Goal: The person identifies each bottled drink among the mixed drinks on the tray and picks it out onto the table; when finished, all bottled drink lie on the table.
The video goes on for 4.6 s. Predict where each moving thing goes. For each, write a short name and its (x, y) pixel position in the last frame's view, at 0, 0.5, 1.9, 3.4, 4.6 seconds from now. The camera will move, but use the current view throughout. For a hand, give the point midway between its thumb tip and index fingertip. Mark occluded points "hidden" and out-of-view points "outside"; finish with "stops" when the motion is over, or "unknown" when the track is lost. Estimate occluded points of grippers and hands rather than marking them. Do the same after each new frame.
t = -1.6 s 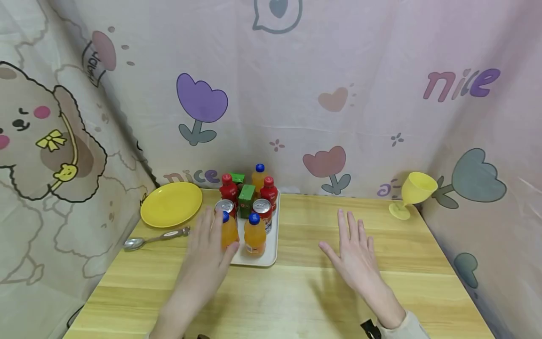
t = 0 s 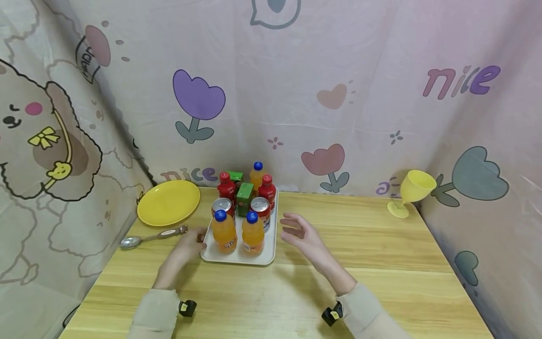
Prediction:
orange soda bottle with blue cap: (252, 234) (252, 234) (253, 234) (297, 219) (313, 191)
right hand: (277, 226) (258, 226) (246, 226) (299, 206) (313, 180)

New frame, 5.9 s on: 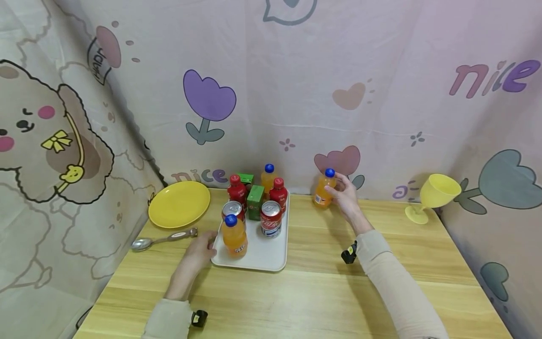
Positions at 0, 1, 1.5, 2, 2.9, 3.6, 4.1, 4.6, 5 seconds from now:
red drink bottle: (279, 194) (279, 194) (279, 194) (279, 194) (278, 193) (280, 193) (287, 187) (299, 186) (310, 194)
right hand: (325, 180) (333, 184) (312, 214) (293, 207) (275, 191) (275, 190) (282, 180) (298, 179) (314, 184)

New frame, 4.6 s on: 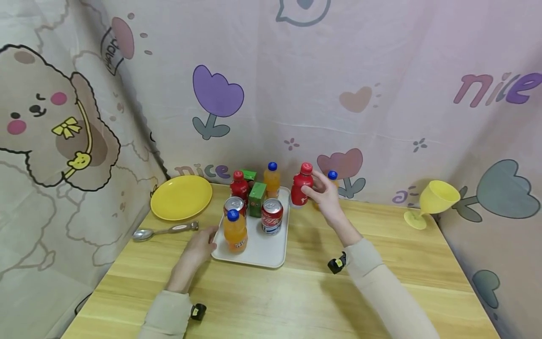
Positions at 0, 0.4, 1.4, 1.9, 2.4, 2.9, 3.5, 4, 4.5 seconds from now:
red drink bottle: (302, 186) (312, 193) (345, 204) (354, 199) (351, 195) stops
right hand: (301, 178) (316, 184) (349, 193) (357, 190) (354, 187) (349, 185) (351, 186) (359, 190) (312, 221)

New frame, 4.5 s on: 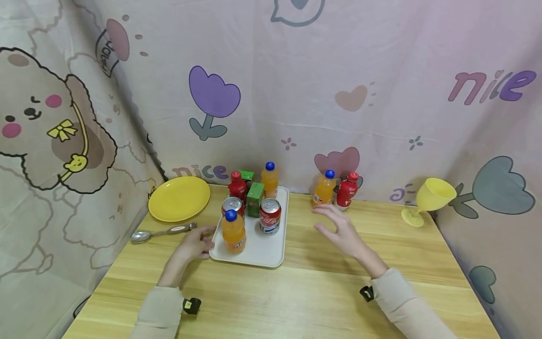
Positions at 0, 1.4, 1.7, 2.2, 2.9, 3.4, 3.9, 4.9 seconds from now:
orange soda bottle with blue cap: (234, 232) (234, 232) (234, 232) (235, 233) (261, 231) (299, 218) (328, 209) (367, 202)
right hand: (310, 220) (228, 227) (225, 226) (227, 226) (257, 219) (300, 207) (333, 199) (371, 194)

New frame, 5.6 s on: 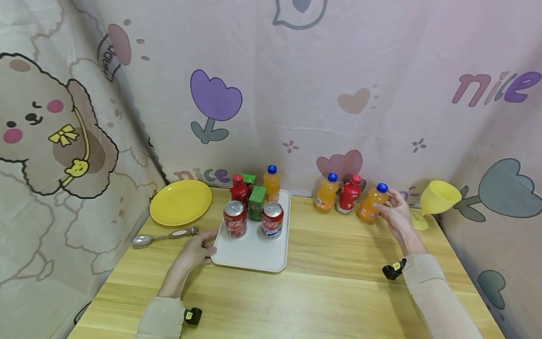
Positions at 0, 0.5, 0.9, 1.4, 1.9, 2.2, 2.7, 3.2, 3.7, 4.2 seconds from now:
right hand: (375, 196) (377, 195) (381, 198) (331, 215) (294, 201) (279, 188) (272, 175) (265, 178) (271, 178) (278, 174)

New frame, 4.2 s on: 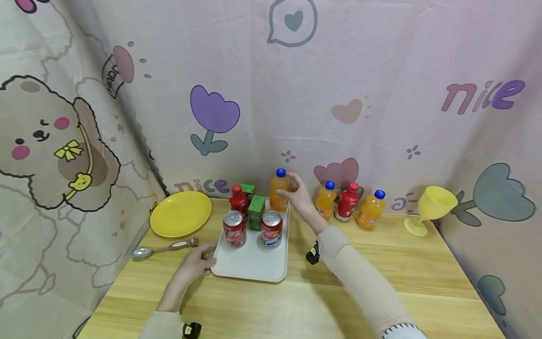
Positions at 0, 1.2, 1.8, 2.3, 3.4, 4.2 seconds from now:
orange soda bottle with blue cap: (279, 191) (307, 203) (323, 209) (329, 213) (328, 219) (328, 218)
right hand: (276, 182) (311, 188) (323, 201) (328, 207) (328, 213) (286, 228)

